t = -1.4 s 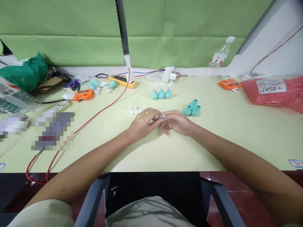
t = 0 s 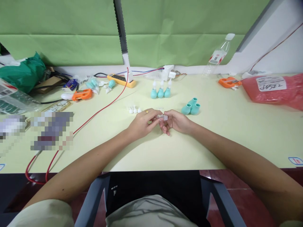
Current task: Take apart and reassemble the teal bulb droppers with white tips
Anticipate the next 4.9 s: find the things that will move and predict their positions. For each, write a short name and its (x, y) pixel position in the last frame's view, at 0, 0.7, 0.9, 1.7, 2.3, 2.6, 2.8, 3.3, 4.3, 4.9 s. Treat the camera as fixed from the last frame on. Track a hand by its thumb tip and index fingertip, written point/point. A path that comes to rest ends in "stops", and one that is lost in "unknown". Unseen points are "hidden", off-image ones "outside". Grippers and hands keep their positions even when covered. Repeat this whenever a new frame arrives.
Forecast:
clear plastic dropper connector: (164, 117) (156, 117) (157, 118) (158, 125) stops
white dropper tip: (140, 110) hidden hidden hidden (144, 106) (153, 109) (156, 110) (158, 113) stops
left hand: (161, 119)/(162, 116) (154, 120)/(155, 117) (154, 120)/(155, 118) (148, 112)/(149, 108) (144, 105)/(146, 106) (154, 108)/(151, 108) (156, 110)/(154, 110) (158, 111)/(156, 112) stops
right hand: (163, 113)/(162, 126) (167, 110)/(163, 105) (166, 108)/(160, 106) (166, 105)/(164, 108) (164, 110)/(164, 110) (164, 110)/(164, 110) (163, 113)/(162, 112) (163, 113)/(160, 114) (161, 115)/(160, 113) (161, 116)/(161, 113)

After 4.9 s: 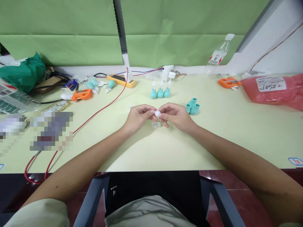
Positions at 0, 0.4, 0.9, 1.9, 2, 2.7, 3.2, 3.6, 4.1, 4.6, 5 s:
clear plastic dropper connector: (157, 125) (157, 125) (157, 125) (157, 125) (157, 125) (157, 125) (157, 125) (157, 125) (157, 120) (162, 111) (162, 112)
white dropper tip: (157, 113) (157, 114) (158, 113) (160, 116) (160, 116) (160, 115) (159, 113) (154, 108) (147, 108) (153, 111) (156, 112)
left hand: (158, 111)/(157, 112) (157, 111)/(157, 112) (157, 110)/(158, 112) (161, 119)/(162, 118) (162, 119)/(162, 118) (163, 118)/(161, 116) (161, 114)/(161, 112) (154, 109)/(157, 106) (152, 106)/(149, 106) (155, 114)/(156, 109) (157, 115)/(153, 115)
right hand: (160, 116)/(160, 113) (159, 116)/(161, 113) (159, 116)/(158, 112) (162, 117)/(162, 116) (162, 117)/(162, 116) (163, 115)/(163, 115) (164, 113)/(162, 113) (163, 112)/(163, 113) (159, 122)/(158, 121) (161, 114)/(161, 110) (160, 115)/(160, 111)

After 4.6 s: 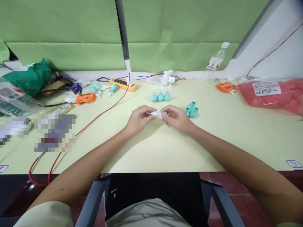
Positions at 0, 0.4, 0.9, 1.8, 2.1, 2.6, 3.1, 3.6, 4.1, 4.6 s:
clear plastic dropper connector: (162, 114) (163, 115) (163, 117) (160, 112) (159, 112) (150, 108) (150, 112) (156, 115) (157, 118) (159, 120)
white dropper tip: (154, 114) (157, 115) (157, 116) (153, 112) (152, 110) (146, 107) (145, 110) (152, 114) (154, 118) (154, 121)
teal rubber bulb: (187, 112) (187, 112) (187, 112) (187, 112) (187, 112) (170, 108) (160, 116) (164, 116) (164, 118) (166, 120)
left hand: (156, 117)/(157, 112) (157, 118)/(154, 118) (159, 119)/(156, 120) (157, 112)/(155, 110) (155, 111)/(155, 109) (150, 105)/(151, 105) (149, 109)/(149, 111) (154, 115)/(154, 115) (156, 117)/(153, 119) (157, 122)/(157, 124)
right hand: (161, 117)/(162, 113) (161, 118)/(161, 114) (162, 119)/(161, 117) (183, 92)/(179, 98) (190, 112)/(186, 106) (173, 111)/(170, 106) (156, 121)/(159, 122) (157, 119)/(156, 119) (158, 120)/(161, 119) (158, 125)/(164, 125)

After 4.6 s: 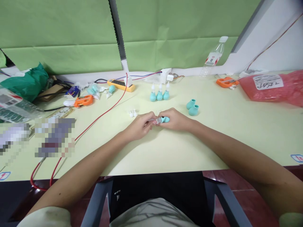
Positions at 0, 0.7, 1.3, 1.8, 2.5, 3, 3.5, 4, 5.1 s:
clear plastic dropper connector: (158, 120) (158, 118) (156, 117) (155, 117) (154, 114) (153, 113) (140, 86) (146, 90) (146, 91)
white dropper tip: (154, 120) (153, 118) (152, 116) (150, 115) (149, 108) (150, 108) (139, 82) (145, 86) (145, 88)
teal rubber bulb: (165, 119) (165, 118) (163, 118) (162, 119) (161, 122) (158, 121) (142, 92) (146, 97) (147, 98)
left hand: (156, 122)/(157, 124) (154, 120)/(154, 121) (158, 115)/(154, 116) (157, 113)/(151, 117) (154, 113)/(153, 107) (152, 112)/(153, 105) (140, 86)/(140, 82) (145, 90)/(145, 88) (130, 108)/(133, 105)
right hand: (158, 125)/(164, 124) (158, 123)/(163, 123) (157, 121)/(158, 121) (154, 122)/(156, 123) (157, 117)/(154, 122) (158, 124)/(152, 120) (155, 111)/(156, 124) (154, 113)/(156, 125) (165, 107)/(170, 115)

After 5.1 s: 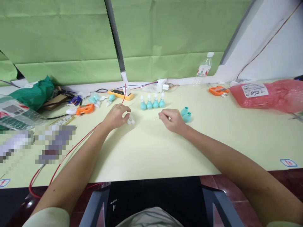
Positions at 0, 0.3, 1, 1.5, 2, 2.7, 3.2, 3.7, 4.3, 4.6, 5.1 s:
clear plastic dropper connector: (130, 118) (130, 118) (149, 119) (161, 111) (160, 112) (156, 120) (154, 122) stops
left hand: (128, 116)/(131, 113) (131, 115)/(132, 116) (147, 118)/(148, 119) (151, 124)/(152, 121) (154, 121)/(153, 121) (149, 122)/(149, 121) (151, 124)/(153, 122) (152, 123)/(149, 120) (152, 124)/(151, 121) (152, 124)/(152, 124) (152, 123)/(151, 124)
right hand: (158, 115)/(164, 122) (163, 111)/(161, 114) (151, 125)/(151, 119) (159, 113)/(160, 109) (159, 114)/(160, 111) (156, 122)/(153, 120) (155, 125)/(152, 123) (155, 123)/(150, 121) stops

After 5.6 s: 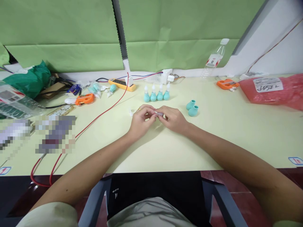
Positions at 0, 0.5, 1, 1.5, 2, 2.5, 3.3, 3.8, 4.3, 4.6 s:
right hand: (160, 116)/(154, 114) (160, 116)/(155, 114) (160, 116)/(155, 114) (159, 117)/(155, 114) (160, 114)/(158, 114) (160, 114)/(160, 110) stops

